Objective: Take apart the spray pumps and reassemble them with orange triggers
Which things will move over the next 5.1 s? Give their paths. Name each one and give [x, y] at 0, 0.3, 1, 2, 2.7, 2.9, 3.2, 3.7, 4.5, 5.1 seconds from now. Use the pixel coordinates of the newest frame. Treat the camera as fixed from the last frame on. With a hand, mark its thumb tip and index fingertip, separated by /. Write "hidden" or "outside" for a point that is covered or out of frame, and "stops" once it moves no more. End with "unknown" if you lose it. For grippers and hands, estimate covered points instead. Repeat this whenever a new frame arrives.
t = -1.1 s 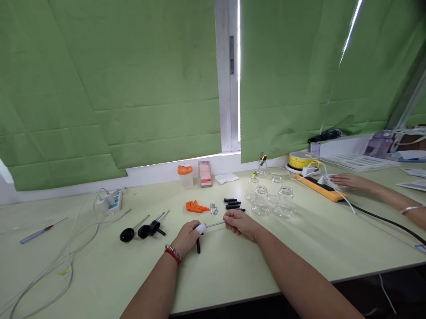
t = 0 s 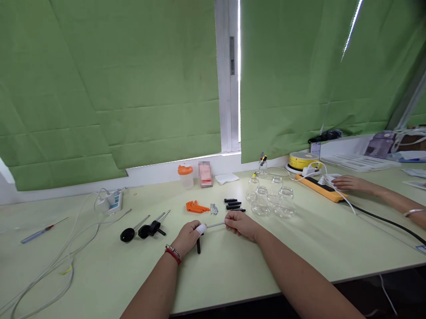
black spray pump head with dip tube: [200, 236] [200, 235] [200, 236] [200, 235] [199, 236] [197, 233] [196, 231] [175, 223] [171, 224] [169, 225]
left hand: [207, 225]/[201, 234] [206, 224]/[201, 233] [206, 224]/[200, 233] [206, 224]/[200, 233] [206, 226]/[202, 234] [206, 228]/[202, 234] [206, 233]/[199, 232] [177, 218]/[176, 221] [173, 217]/[168, 218] [182, 218]/[180, 213]
right hand: [225, 221]/[227, 225] [225, 218]/[228, 225] [225, 218]/[228, 226] [225, 223]/[226, 224] [224, 221]/[227, 229] [224, 220]/[226, 229] [223, 219]/[226, 228] [222, 223]/[226, 229] [240, 210]/[236, 208] [239, 216]/[234, 214]

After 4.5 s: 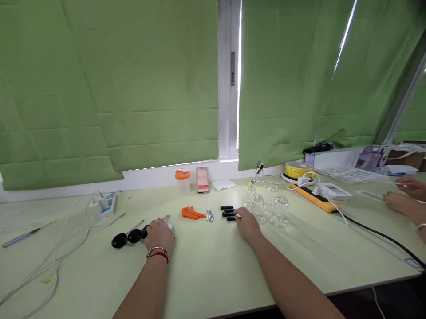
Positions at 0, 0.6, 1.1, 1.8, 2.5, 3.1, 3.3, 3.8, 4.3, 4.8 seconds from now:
black plastic pump nozzle piece: [232, 219] [231, 222] [211, 240] [206, 240] [197, 241] [205, 240] [205, 239] stops
left hand: [168, 223]/[164, 223] [178, 223]/[176, 219] [206, 242]/[209, 243] [205, 236]/[202, 242] [207, 248]/[204, 246] [213, 242]/[209, 243] [212, 244]/[211, 241] [215, 245]/[213, 243] [213, 240]/[212, 237] [215, 244]/[213, 243]
right hand: [237, 217]/[232, 215] [235, 223]/[231, 221] [227, 223]/[222, 222] [227, 227]/[223, 229] [223, 232]/[217, 231] [228, 235]/[224, 231] [230, 236]/[226, 231] [230, 236]/[227, 232] [228, 233]/[227, 227] [229, 235]/[227, 233]

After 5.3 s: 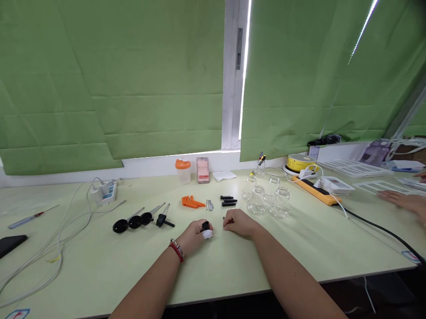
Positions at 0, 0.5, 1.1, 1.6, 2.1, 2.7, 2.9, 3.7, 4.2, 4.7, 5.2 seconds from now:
small metal spring piston: hidden hidden hidden hidden hidden hidden [226, 222] [215, 217] [209, 218] hidden hidden
left hand: [213, 234]/[212, 234] [214, 234]/[213, 236] [214, 234]/[211, 237] [215, 234]/[212, 237] [214, 234]/[211, 236] [214, 234]/[212, 236] [214, 234]/[211, 236] [214, 235]/[210, 236] [213, 235]/[210, 236] [214, 233]/[211, 235] [210, 230]/[209, 221]
right hand: [226, 228]/[224, 229] [220, 221]/[219, 223] [211, 223]/[210, 225] [210, 223]/[209, 224] [210, 223]/[209, 224] [211, 222]/[210, 223] [220, 211]/[220, 212] [216, 213]/[212, 211] [212, 217]/[209, 212] [211, 224]/[209, 226] [210, 225]/[206, 224]

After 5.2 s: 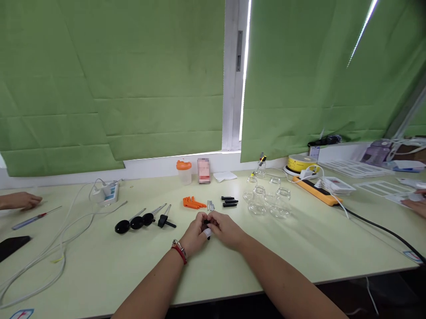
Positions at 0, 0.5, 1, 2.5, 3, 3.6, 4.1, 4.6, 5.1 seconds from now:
black plastic pump nozzle piece: [206, 224] [200, 229] hidden [189, 220] stops
black plastic pump nozzle piece: [230, 205] [227, 205] [227, 211] [215, 225] [215, 223] [211, 225] [208, 227] [207, 226] [211, 227]
left hand: [212, 230]/[211, 221] [199, 222]/[200, 223] [186, 219]/[191, 220] [210, 232]/[215, 225] [206, 231]/[216, 226] [210, 228]/[214, 230] [210, 229]/[215, 228] [213, 229]/[214, 230] [215, 232]/[215, 235]
right hand: [212, 225]/[208, 224] [234, 209]/[228, 203] [231, 212]/[226, 211] [227, 213]/[222, 214] [221, 218]/[214, 218] [222, 216]/[214, 214] [225, 218]/[220, 213] stops

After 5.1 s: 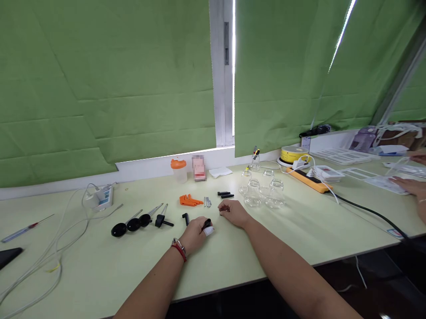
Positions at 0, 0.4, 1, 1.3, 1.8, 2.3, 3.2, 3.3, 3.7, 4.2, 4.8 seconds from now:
left hand: [212, 228]/[212, 230] [212, 227]/[212, 230] [210, 225]/[208, 229] [210, 225]/[208, 229] [210, 226]/[207, 231] [210, 227]/[208, 231] [210, 227]/[208, 231] [210, 226]/[208, 231] [210, 225]/[212, 227] [210, 228]/[208, 208] [206, 225]/[207, 225]
right hand: [222, 213]/[219, 210] [222, 210]/[219, 205] [217, 215]/[214, 214] [215, 218]/[214, 221] [208, 214]/[207, 216] [208, 216]/[207, 219] [213, 210]/[207, 206] [212, 208]/[207, 205] [208, 219]/[203, 220] [208, 222]/[204, 220] [216, 210]/[214, 205]

